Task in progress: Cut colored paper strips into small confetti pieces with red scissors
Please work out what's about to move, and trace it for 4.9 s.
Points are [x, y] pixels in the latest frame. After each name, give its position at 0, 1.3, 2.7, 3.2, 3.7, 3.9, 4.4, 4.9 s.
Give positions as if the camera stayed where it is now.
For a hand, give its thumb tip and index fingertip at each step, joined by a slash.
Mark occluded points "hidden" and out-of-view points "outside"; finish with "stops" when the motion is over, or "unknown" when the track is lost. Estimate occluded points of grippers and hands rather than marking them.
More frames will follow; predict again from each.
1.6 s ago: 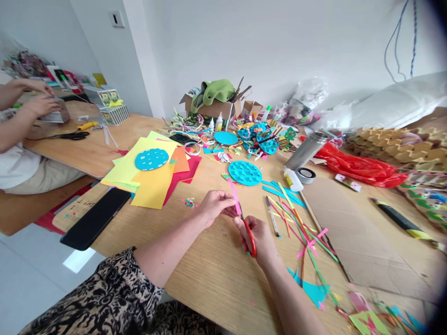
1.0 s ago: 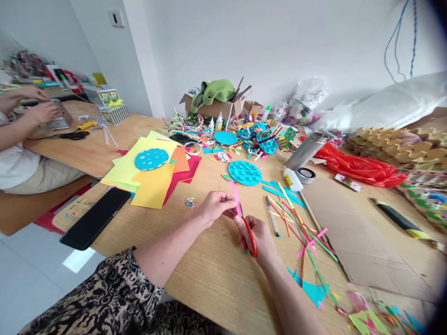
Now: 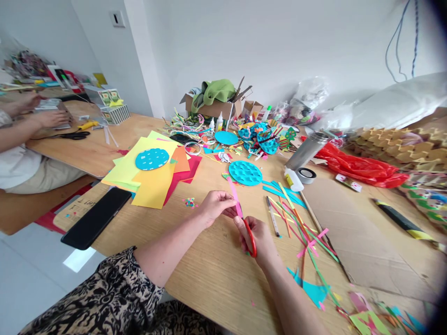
red-handled scissors: [248, 232] [248, 232] [273, 227] [294, 245] [319, 268] [293, 269] [293, 277] [295, 288]
pink paper strip: [235, 197] [236, 198] [231, 191] [228, 187] [250, 208] [263, 225] [260, 230] [261, 236]
left hand: [241, 202]/[236, 204] [242, 205]/[238, 207] [235, 197]/[233, 199] [232, 193]/[231, 196] [254, 216]/[252, 220] [272, 241]/[268, 245] [277, 251]/[269, 251] [280, 264]/[273, 265]
right hand: [231, 219]/[242, 232] [232, 218]/[243, 232] [262, 210]/[266, 228] unknown

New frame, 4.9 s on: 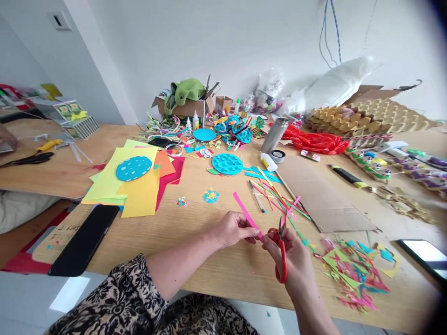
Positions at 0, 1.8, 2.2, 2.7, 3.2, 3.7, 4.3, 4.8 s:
red-handled scissors: [280, 248] hidden hidden hidden [280, 255] [280, 253] [307, 273] [344, 319]
pink paper strip: [248, 215] [236, 210] [237, 213] [240, 217] [242, 219] [246, 219] [265, 217] [286, 241]
left hand: [266, 233]/[261, 236] [253, 217]/[253, 226] [256, 222]/[255, 230] [260, 227]/[257, 233] [264, 232]/[261, 241] [268, 238]/[264, 242] [285, 230]/[283, 238] [315, 262]/[311, 271]

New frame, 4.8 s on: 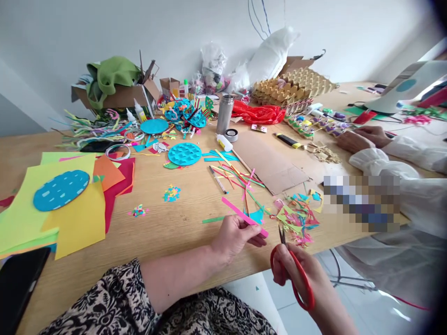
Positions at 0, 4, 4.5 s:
red-handled scissors: [293, 265] [266, 208] [267, 213]
pink paper strip: [244, 217] [234, 192] [234, 198]
left hand: [267, 228]/[267, 235] [162, 199]/[173, 191] [206, 215]/[211, 217]
right hand: [275, 245]/[280, 270] [247, 202]/[255, 199] [244, 208]/[253, 208]

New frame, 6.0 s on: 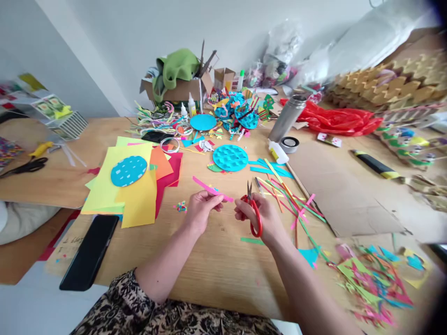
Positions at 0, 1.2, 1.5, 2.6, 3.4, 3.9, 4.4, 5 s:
red-handled scissors: [253, 208] [278, 256] [283, 264] [280, 263] [256, 209] [232, 194] [230, 204] [222, 214]
pink paper strip: [212, 191] [246, 201] [253, 209] [252, 210] [218, 195] [198, 194] [199, 222] [199, 208]
left hand: [224, 197]/[224, 199] [266, 213]/[260, 211] [274, 223]/[267, 220] [275, 226]/[267, 222] [231, 198]/[229, 198] [210, 195]/[211, 186] [217, 204]/[219, 208] [209, 191]/[209, 195]
right hand: [232, 203]/[242, 207] [259, 235]/[268, 250] [266, 241]/[274, 259] [261, 241]/[271, 259] [238, 204]/[245, 209] [219, 192]/[222, 193] [216, 208]/[223, 201] [207, 207]/[217, 215]

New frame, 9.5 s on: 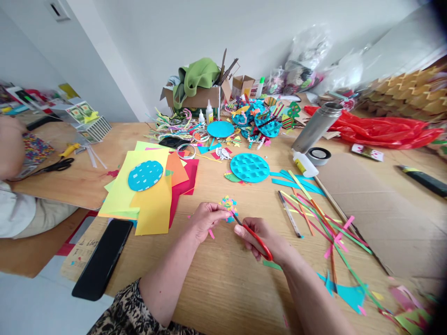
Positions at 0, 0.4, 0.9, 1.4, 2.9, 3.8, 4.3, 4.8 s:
red-handled scissors: [252, 236] [252, 236] [250, 231] [246, 233] [244, 232] [246, 231] [251, 236] [251, 240]
right hand: [231, 228]/[245, 237] [231, 229]/[246, 236] [230, 223]/[242, 234] [227, 221]/[238, 231] [226, 220]/[238, 230] [229, 219]/[242, 230] [230, 229]/[243, 238] [229, 235]/[244, 241]

